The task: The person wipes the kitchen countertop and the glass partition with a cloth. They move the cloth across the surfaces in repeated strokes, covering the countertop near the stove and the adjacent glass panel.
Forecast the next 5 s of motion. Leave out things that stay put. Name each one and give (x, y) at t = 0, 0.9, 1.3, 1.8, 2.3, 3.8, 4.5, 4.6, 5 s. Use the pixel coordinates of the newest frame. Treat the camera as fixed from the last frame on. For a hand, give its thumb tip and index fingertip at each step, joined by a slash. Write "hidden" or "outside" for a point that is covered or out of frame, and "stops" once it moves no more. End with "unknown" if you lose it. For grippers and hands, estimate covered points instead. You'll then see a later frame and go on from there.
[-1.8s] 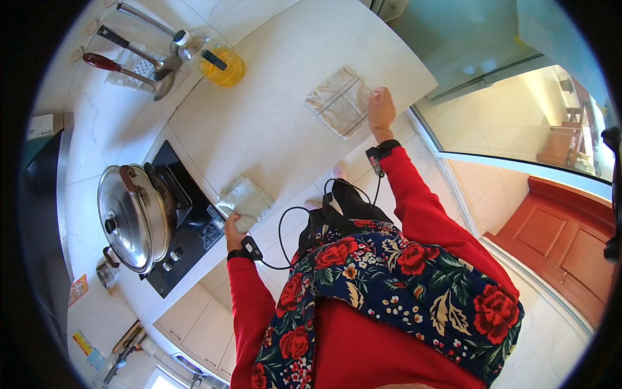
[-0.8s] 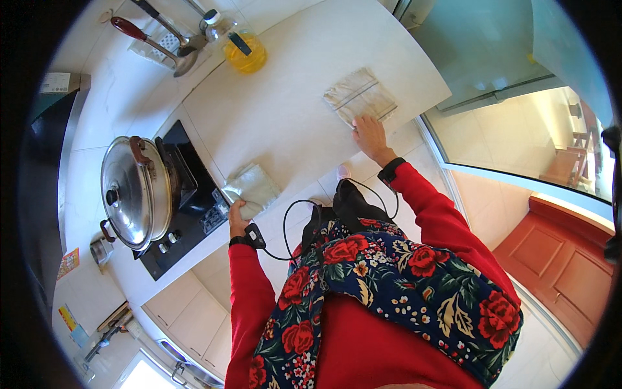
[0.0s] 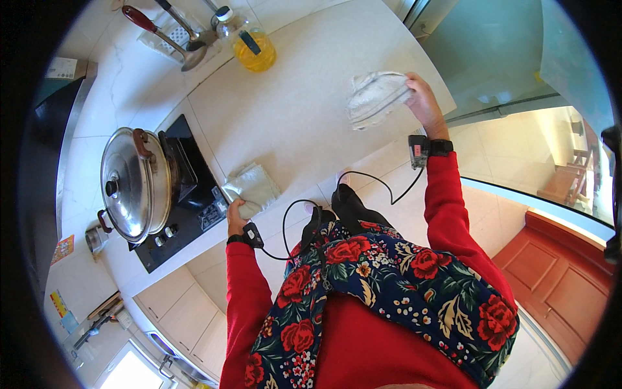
beige striped cloth: (377, 98) (380, 108) (389, 103) (383, 119) (380, 118) (382, 107) (321, 78) (308, 98) (403, 54)
right hand: (410, 82)/(404, 79) (391, 132)/(390, 129) (405, 86)/(403, 85) (415, 120)/(413, 120) (393, 97)/(397, 96) (384, 127)/(379, 109) (327, 89)/(320, 78) (316, 109)/(305, 100) (404, 58)/(402, 52)

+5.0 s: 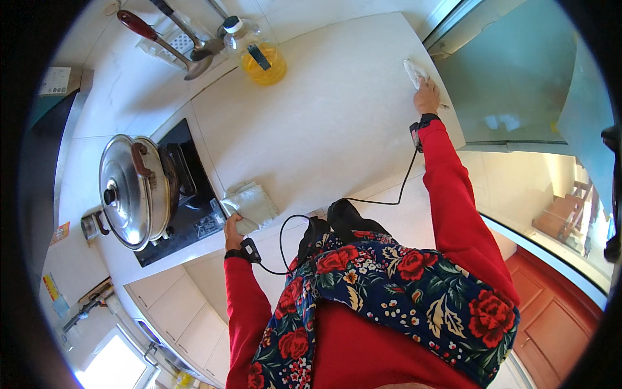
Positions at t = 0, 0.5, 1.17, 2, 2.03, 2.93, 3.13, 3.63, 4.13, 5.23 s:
beige striped cloth: (419, 80) (346, 107) (350, 83) (353, 75) (355, 72) (324, 86) (324, 82) (331, 77) (349, 104) (406, 92)
left hand: (246, 226)/(239, 216) (248, 227)/(237, 218) (241, 226)/(240, 217) (240, 222)/(242, 217) (240, 222)/(242, 217) (240, 217)/(242, 219) (239, 215)/(242, 219) (239, 216)/(241, 218) (237, 224)/(237, 214) (238, 217)/(240, 220)
right hand: (419, 84)/(418, 77) (359, 113)/(354, 109) (355, 83)/(356, 77) (358, 78)/(358, 73) (357, 76)/(357, 71) (331, 83)/(330, 77) (329, 82)/(329, 78) (332, 77)/(334, 75) (357, 109)/(359, 107) (408, 96)/(412, 93)

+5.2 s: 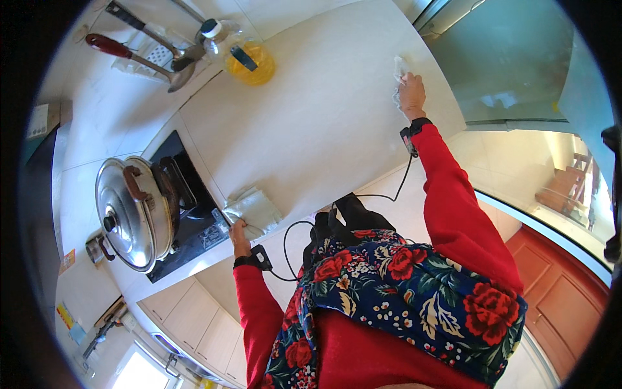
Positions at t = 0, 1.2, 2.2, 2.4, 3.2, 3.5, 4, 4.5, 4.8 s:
beige striped cloth: (400, 78) (402, 72) (414, 53) (405, 22) (359, 10) (318, 11) (305, 21) outside outside
right hand: (403, 82)/(407, 78) (400, 69)/(405, 64) (422, 65)/(420, 56) (399, 35)/(401, 30) (358, 8)/(362, 1) (311, 12)/(315, 11) (308, 12)/(306, 16) unknown

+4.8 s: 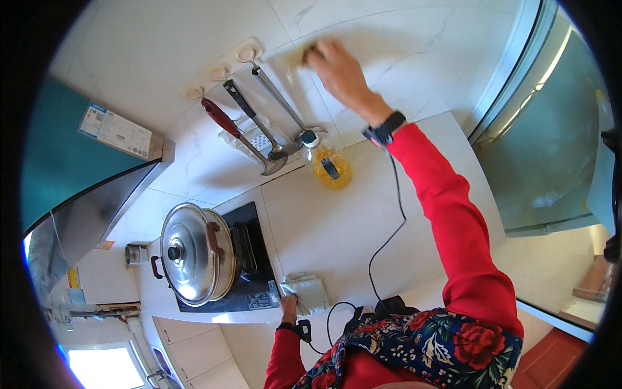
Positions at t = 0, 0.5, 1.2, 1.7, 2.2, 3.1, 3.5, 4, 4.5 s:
beige striped cloth: (301, 60) (318, 52) (189, 42) (207, 37) (185, 55) (194, 50) (207, 44) (209, 55) (206, 54)
left hand: (293, 297)/(294, 299) (297, 292)/(296, 292) (303, 287)/(302, 288) stops
right hand: (318, 65)/(314, 60) (327, 62)/(327, 53) (201, 52)/(191, 42) (223, 38)/(210, 27) (200, 56)/(194, 44) (208, 50)/(199, 37) (204, 50)/(213, 32) (194, 52)/(211, 36) (185, 52)/(207, 35)

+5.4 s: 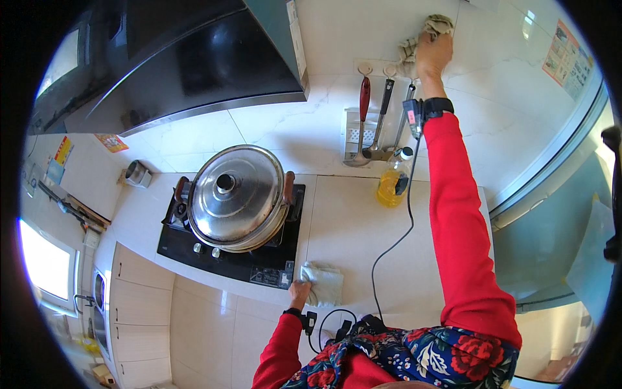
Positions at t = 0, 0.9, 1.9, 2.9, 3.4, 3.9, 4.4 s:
beige striped cloth: (424, 41) (442, 58) (399, 50) (390, 22) (444, 79) (466, 196) (441, 256)
right hand: (416, 32)/(425, 27) (443, 60)/(441, 48) (411, 50)/(407, 39) (398, 26)/(390, 17) (454, 77)/(449, 61) (475, 192)/(475, 190) (438, 254)/(444, 249)

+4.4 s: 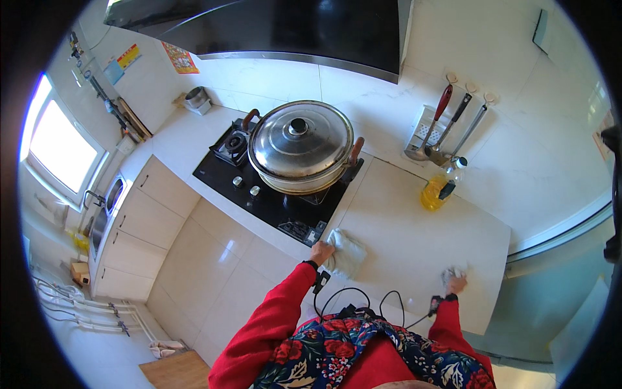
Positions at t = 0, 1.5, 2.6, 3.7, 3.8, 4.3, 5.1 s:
beige striped cloth: (452, 277) (372, 246) (467, 315) (359, 249) (403, 256) (325, 251) (416, 282)
folded pale green cloth: (345, 254) (345, 254) (340, 253) (254, 265) (246, 264) (233, 257) (254, 255)
left hand: (332, 247)/(327, 248) (317, 249)/(315, 250) (315, 246)/(312, 250) (237, 267)/(243, 263) (229, 265)/(235, 263) (221, 257)/(226, 258) (247, 251)/(251, 251)
right hand: (450, 274)/(457, 271) (375, 255)/(378, 246) (462, 318)/(470, 311) (354, 257)/(357, 249) (396, 266)/(404, 256) (326, 263)/(326, 251) (409, 283)/(418, 279)

